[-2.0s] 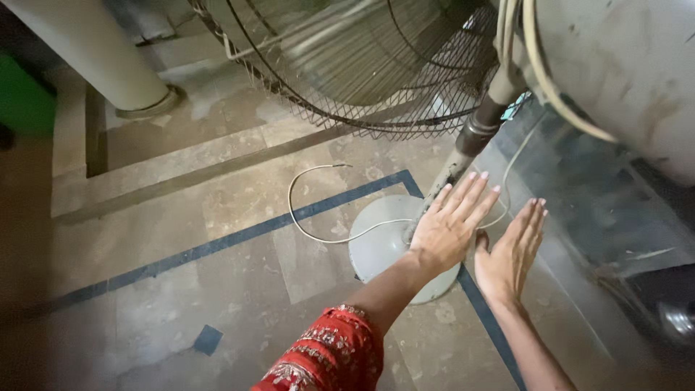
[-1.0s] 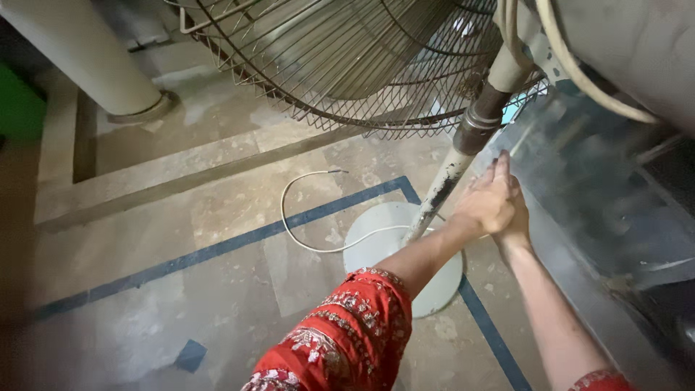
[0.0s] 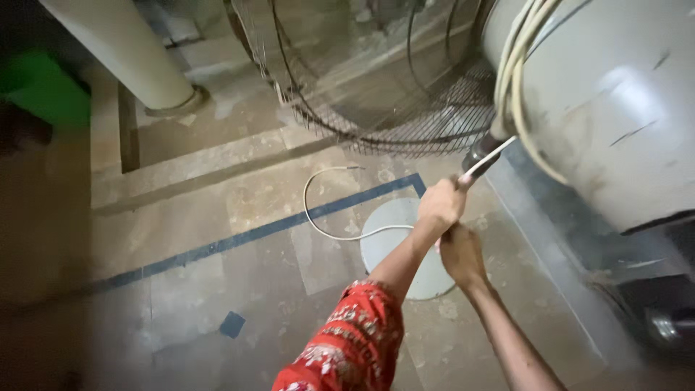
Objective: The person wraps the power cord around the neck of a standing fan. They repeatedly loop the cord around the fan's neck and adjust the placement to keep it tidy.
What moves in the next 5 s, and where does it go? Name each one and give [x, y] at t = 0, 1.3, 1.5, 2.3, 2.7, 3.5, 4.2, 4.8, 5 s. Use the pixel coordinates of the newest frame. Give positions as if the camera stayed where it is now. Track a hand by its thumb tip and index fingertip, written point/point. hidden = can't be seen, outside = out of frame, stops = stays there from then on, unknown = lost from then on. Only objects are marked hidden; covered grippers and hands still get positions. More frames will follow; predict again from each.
cream power cord: [478, 167] [449, 121] [432, 172] [580, 50] [576, 67] outside outside [480, 51] [471, 58]
left hand: [470, 176]/[459, 186] [419, 153]/[420, 165] [427, 144]/[429, 150] [509, 53]/[528, 60] [488, 55]/[498, 50] outside outside outside outside
right hand: [446, 226]/[441, 234] [417, 203]/[411, 225] [431, 203]/[425, 228] [591, 91]/[571, 90] [635, 101]/[640, 113] outside [680, 21]/[676, 20] outside outside

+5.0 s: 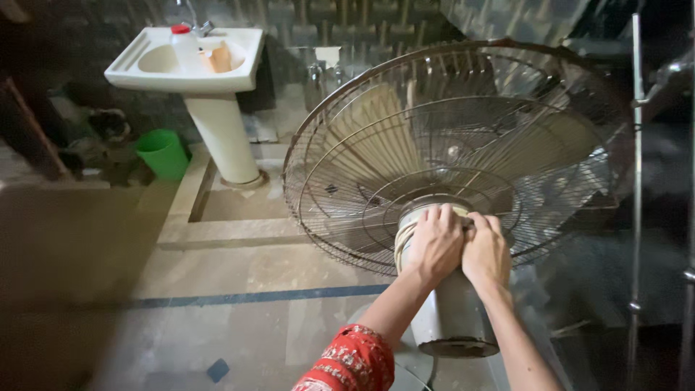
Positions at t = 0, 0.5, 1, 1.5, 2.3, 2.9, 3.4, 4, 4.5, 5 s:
cream power cord: [404, 234] [410, 228] [405, 208] [405, 208] [405, 208] [405, 208] [405, 208] [417, 294] [400, 298] [387, 288]
left hand: [460, 237]/[451, 223] [461, 237]/[452, 212] [377, 276]/[366, 237] [344, 324]/[341, 285] [393, 331]/[399, 298] [410, 319]/[420, 294] [405, 320]/[417, 294] [405, 311]/[406, 288] [396, 307]/[399, 300] [381, 285]/[375, 287]
right hand: [472, 228]/[471, 216] [474, 223]/[476, 210] [379, 255]/[400, 221] [348, 344]/[362, 311] [407, 321]/[434, 302] [418, 310]/[443, 292] [431, 297]/[462, 289] [408, 301]/[416, 300] [391, 325]/[392, 315] [360, 315]/[362, 313]

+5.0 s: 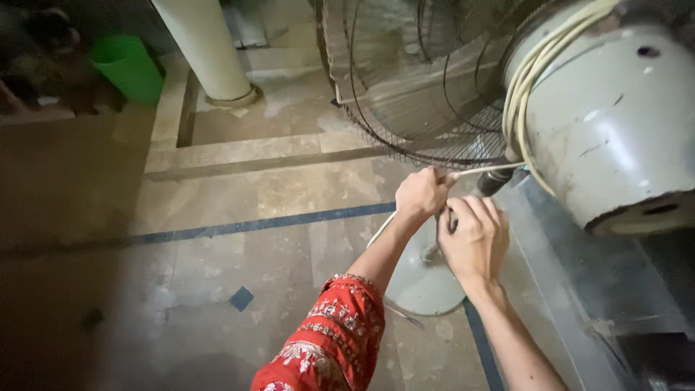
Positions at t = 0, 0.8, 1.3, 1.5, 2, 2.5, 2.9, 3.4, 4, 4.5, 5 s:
cream power cord: [489, 168] [481, 128] [501, 121] [504, 111] [513, 111] [518, 126] [495, 123] [495, 126] [505, 133] [504, 133] [474, 112]
left hand: [458, 176]/[444, 184] [464, 157]/[467, 164] [503, 145]/[511, 146] [507, 134]/[514, 136] [529, 114]/[535, 105] [527, 104]/[541, 100] [506, 140]/[506, 144] [511, 122]/[495, 110] [554, 119]/[557, 102] [571, 118]/[557, 109] [599, 147]/[571, 84]
right hand: [446, 210]/[449, 208] [492, 145]/[558, 64] [527, 156]/[591, 70] [521, 165]/[582, 81] [545, 156]/[542, 135] [588, 123]/[574, 135] [611, 91]/[590, 103] [597, 88]/[586, 94] [595, 118]/[594, 121] [625, 120]/[611, 111] [603, 134]/[638, 83]

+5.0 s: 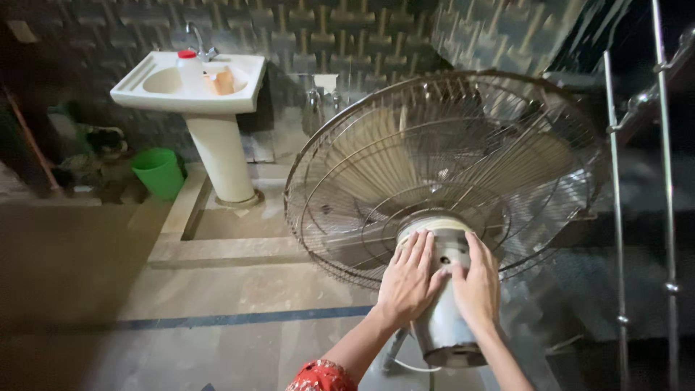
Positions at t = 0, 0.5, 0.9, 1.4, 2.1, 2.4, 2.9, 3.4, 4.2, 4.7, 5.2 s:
cream power cord: [432, 225] [432, 225] [432, 225] [432, 225] [432, 225] [432, 225] [448, 304] [418, 298] [412, 280] [419, 282] [418, 249]
left hand: [445, 271]/[428, 232] [361, 314]/[356, 273] [346, 331]/[341, 292] [368, 349]/[376, 312] [416, 361]/[430, 333] [429, 363]/[438, 330] [432, 344]/[426, 325] [398, 323]/[393, 325] [382, 293]/[381, 285] [396, 278]/[401, 278] [403, 286]/[410, 277]
right hand: [456, 261]/[471, 232] [365, 335]/[361, 304] [366, 361]/[386, 321] [390, 360]/[412, 328] [436, 344]/[468, 325] [440, 335]/[468, 319] [421, 343]/[431, 340] [392, 349]/[394, 350] [375, 323]/[383, 325] [385, 324]/[389, 306] [404, 280]/[394, 281]

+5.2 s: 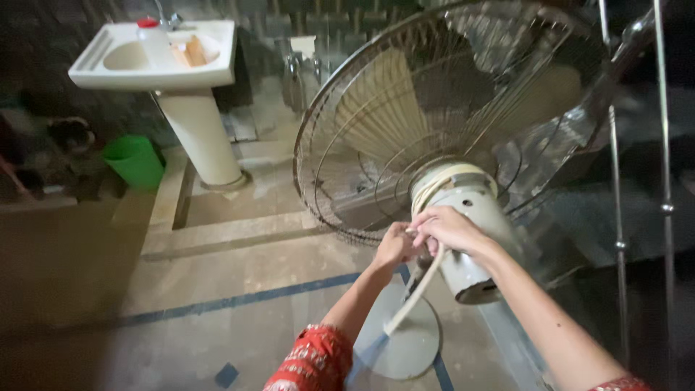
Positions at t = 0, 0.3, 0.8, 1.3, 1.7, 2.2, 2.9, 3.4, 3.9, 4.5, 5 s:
cream power cord: [421, 206] [435, 180] [433, 176] [455, 179] [479, 162] [479, 170] [484, 173] [505, 164] [517, 162] [507, 156] [508, 161]
left hand: [412, 240]/[418, 232] [420, 224]/[416, 222] [418, 215]/[410, 213] [380, 185]/[376, 187] [455, 193]/[455, 186] [449, 198]/[450, 185] [479, 188]/[469, 178] [483, 188]/[475, 176] [478, 181]/[473, 186] [479, 175]/[471, 163] [476, 171]/[466, 173]
right hand: [420, 228]/[409, 231] [438, 193]/[427, 196] [424, 168]/[424, 177] [461, 166]/[455, 177] [474, 161]/[468, 167] [484, 172]/[475, 178] [478, 174]/[472, 179] [480, 176]/[475, 176] [506, 188]/[512, 175] [491, 170]/[489, 176] [507, 175]/[520, 163]

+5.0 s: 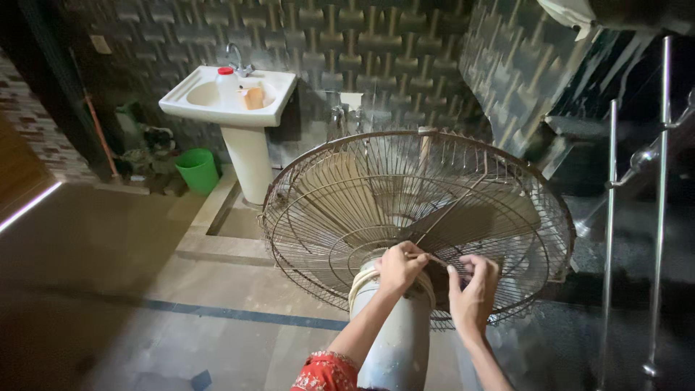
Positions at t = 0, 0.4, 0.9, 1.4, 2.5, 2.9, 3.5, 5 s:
cream power cord: [426, 263] [421, 271] [418, 272] [413, 268] [416, 275] [422, 280] [420, 280] [376, 277]
left hand: [427, 258]/[421, 257] [427, 254]/[420, 254] [423, 249]/[413, 251] [405, 247]/[397, 250] [403, 271]/[411, 263] [414, 274]/[413, 262] [409, 274]/[410, 268] [431, 289]/[432, 273]
right hand: [453, 270]/[467, 262] [438, 288]/[436, 278] [435, 287]/[435, 279] [436, 280]/[438, 273] [438, 287]/[441, 288] [440, 293]/[441, 290] [437, 282]/[442, 288] [448, 304]/[454, 287]

